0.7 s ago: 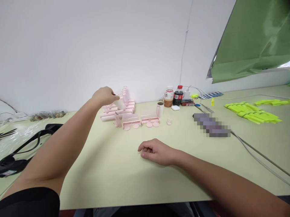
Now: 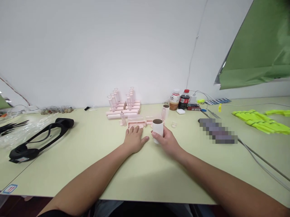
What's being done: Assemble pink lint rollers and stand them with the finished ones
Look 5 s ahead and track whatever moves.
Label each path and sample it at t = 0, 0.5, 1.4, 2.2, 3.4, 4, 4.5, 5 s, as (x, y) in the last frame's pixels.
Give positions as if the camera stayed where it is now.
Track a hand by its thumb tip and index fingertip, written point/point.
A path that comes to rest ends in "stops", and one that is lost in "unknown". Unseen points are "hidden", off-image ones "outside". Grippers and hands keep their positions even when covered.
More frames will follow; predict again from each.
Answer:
white adhesive roll: (158, 130) (156, 132) (150, 140) (152, 140) (156, 137) (157, 130) (154, 131) (152, 131)
round pink end cap: hidden hidden (140, 131) (148, 131) hidden hidden hidden hidden
left hand: (157, 136)/(152, 129) (154, 140)/(156, 135) (149, 127)/(150, 129) (153, 131)/(156, 129) (149, 133)/(149, 133) (149, 125)/(148, 131) (150, 127)/(149, 131) (147, 124)/(149, 127)
right hand: (161, 132)/(161, 128) (159, 135)/(161, 132) (155, 147)/(155, 141) (155, 144)/(156, 141) (162, 129)/(161, 130) (165, 127)/(169, 124) (163, 130)/(167, 127) (162, 130)/(163, 128)

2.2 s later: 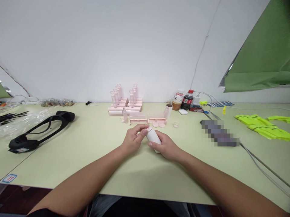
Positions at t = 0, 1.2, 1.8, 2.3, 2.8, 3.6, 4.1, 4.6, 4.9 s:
white adhesive roll: (154, 138) (159, 135) (159, 128) (156, 128) (154, 128) (157, 128) (155, 129) (154, 130) (153, 130)
round pink end cap: hidden hidden (142, 128) (143, 127) (142, 125) (147, 125) hidden hidden hidden
pink roller housing: (138, 121) (138, 121) (138, 121) (138, 121) (138, 121) (139, 121) (141, 126) (137, 132) (139, 133)
left hand: (155, 129)/(157, 127) (150, 131)/(150, 131) (151, 123)/(149, 129) (152, 124)/(151, 129) (149, 122)/(151, 124) (145, 128)/(146, 123) (148, 128)/(141, 136) (147, 131)/(141, 129) (148, 136)/(145, 134)
right hand: (156, 142)/(157, 139) (164, 128)/(163, 129) (168, 126)/(171, 123) (165, 129)/(169, 126) (164, 129)/(165, 127) (168, 126)/(169, 125) (166, 127)/(168, 126) (164, 129)/(167, 126) (163, 129)/(168, 126)

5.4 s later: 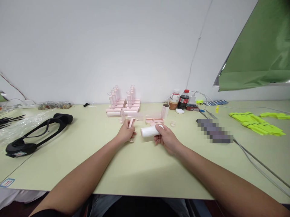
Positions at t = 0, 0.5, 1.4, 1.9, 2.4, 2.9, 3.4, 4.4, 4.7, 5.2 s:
white adhesive roll: (151, 131) (149, 139) (150, 139) (149, 139) (148, 139) (153, 140) (153, 136) stops
pink roller housing: (131, 128) (140, 136) (141, 137) (140, 136) (141, 135) (146, 133) stops
left hand: (145, 127)/(141, 124) (152, 125)/(150, 131) (152, 126)/(150, 133) (152, 125)/(150, 132) (152, 126)/(152, 129) (157, 137)/(153, 129) (158, 137)/(153, 134) (159, 135)/(154, 134) (158, 134)/(153, 133) (156, 132)/(150, 129)
right hand: (164, 124)/(163, 127) (159, 129)/(159, 131) (158, 132)/(157, 129) (159, 130)/(157, 128) (164, 127)/(159, 127) (164, 134)/(152, 134) (156, 140)/(155, 130) (158, 140)/(155, 134) (157, 136)/(156, 137) (155, 137)/(155, 137)

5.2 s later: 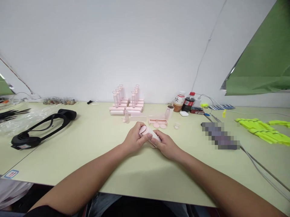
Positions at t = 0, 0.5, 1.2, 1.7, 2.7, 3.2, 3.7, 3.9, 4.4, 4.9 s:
white adhesive roll: (154, 136) (152, 138) (152, 140) (154, 138) (165, 129) (162, 132) (167, 144) (166, 150) hidden hidden
pink roller housing: (147, 134) (148, 141) (147, 143) (148, 140) (158, 130) (155, 133) (163, 135) (167, 141) (181, 166) (185, 170)
translucent pink handle: (126, 116) (126, 116) (127, 116) (125, 115) (148, 130) (146, 133) (152, 127) (154, 127) (155, 142) (159, 147)
pink heart loop cap: (124, 121) (124, 121) (124, 121) (124, 121) (124, 121) (124, 121) (125, 120) (126, 119) (146, 133) (153, 144)
left hand: (159, 133)/(154, 129) (157, 130)/(154, 129) (137, 116)/(131, 109) (138, 117)/(135, 109) (156, 134)/(161, 128) (155, 135)/(154, 131) (137, 117)/(137, 113) (134, 122)/(135, 120) (156, 129)/(153, 131) (162, 142)/(158, 144)
right hand: (159, 138)/(158, 138) (158, 138)/(159, 141) (157, 143)/(157, 140) (159, 139)/(158, 138) (169, 129)/(167, 127) (166, 132)/(162, 132) (187, 119)/(164, 126) (174, 127)/(170, 133) (166, 151)/(166, 142) (165, 150)/(170, 151)

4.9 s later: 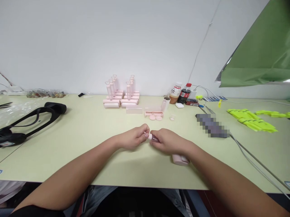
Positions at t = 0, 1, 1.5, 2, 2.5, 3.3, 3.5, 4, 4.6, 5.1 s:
white adhesive roll: hidden hidden (182, 132) (167, 134) (148, 136) (138, 122) (136, 120) (131, 110) hidden hidden
pink roller housing: (180, 159) (184, 158) (179, 142) (168, 145) (155, 138) (143, 123) (140, 121) (136, 110) (144, 98) (145, 97)
translucent pink handle: (155, 139) (157, 141) (155, 136) (158, 133) (163, 128) (155, 122) (152, 119) (150, 109) (150, 89) (146, 88)
pink heart loop cap: (149, 136) (153, 140) (151, 133) (164, 121) (176, 117) (170, 122) (167, 120) (165, 106) (154, 90) (147, 80)
clear plastic roller cover: (134, 111) (134, 111) (134, 111) (135, 111) (130, 114) (136, 123) (134, 120) (128, 110) (143, 101) (146, 100)
left hand: (158, 134)/(154, 136) (161, 138)/(159, 140) (159, 128)/(158, 132) (142, 116)/(140, 107) (138, 117)/(136, 109) (153, 120)/(152, 114) (152, 120)/(146, 113) (142, 110)/(139, 103) (148, 123)/(148, 122) (148, 125)/(148, 124)
right hand: (161, 141)/(165, 142) (162, 145)/(167, 148) (163, 135)/(164, 136) (166, 124)/(172, 129) (175, 117)/(171, 122) (164, 122)/(162, 119) (167, 118)/(163, 114) (169, 104)/(166, 103) (160, 80)/(160, 84) (156, 82)/(158, 84)

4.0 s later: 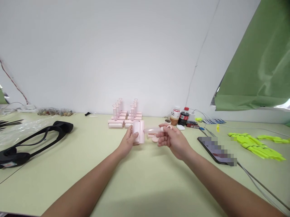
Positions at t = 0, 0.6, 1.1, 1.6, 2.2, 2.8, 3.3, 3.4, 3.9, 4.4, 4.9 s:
white adhesive roll: (168, 125) (168, 125) (168, 125) (167, 124) (154, 113) (143, 140) (146, 142) (145, 143) (147, 146) stops
pink roller housing: (141, 132) (148, 119) stops
translucent pink handle: (154, 131) (153, 111) (150, 110) stops
pink heart loop cap: (167, 128) (157, 113) (151, 103) stops
clear plastic roller cover: (134, 132) (147, 122) (149, 121) stops
left hand: (146, 131)/(143, 124) (151, 145)/(151, 144) (151, 146)/(151, 145) (151, 147)/(151, 145) (148, 132)/(152, 135) (153, 146)/(153, 139) (155, 149)/(155, 141) (155, 149)/(155, 141) (157, 153)/(158, 144) stops
right hand: (171, 127)/(168, 126) (162, 103)/(161, 106) (158, 105)/(160, 106) (169, 122)/(174, 122) (165, 117)/(163, 113) (162, 147)/(159, 142) (164, 151)/(164, 151) (165, 150)/(166, 151) (161, 144)/(164, 146) stops

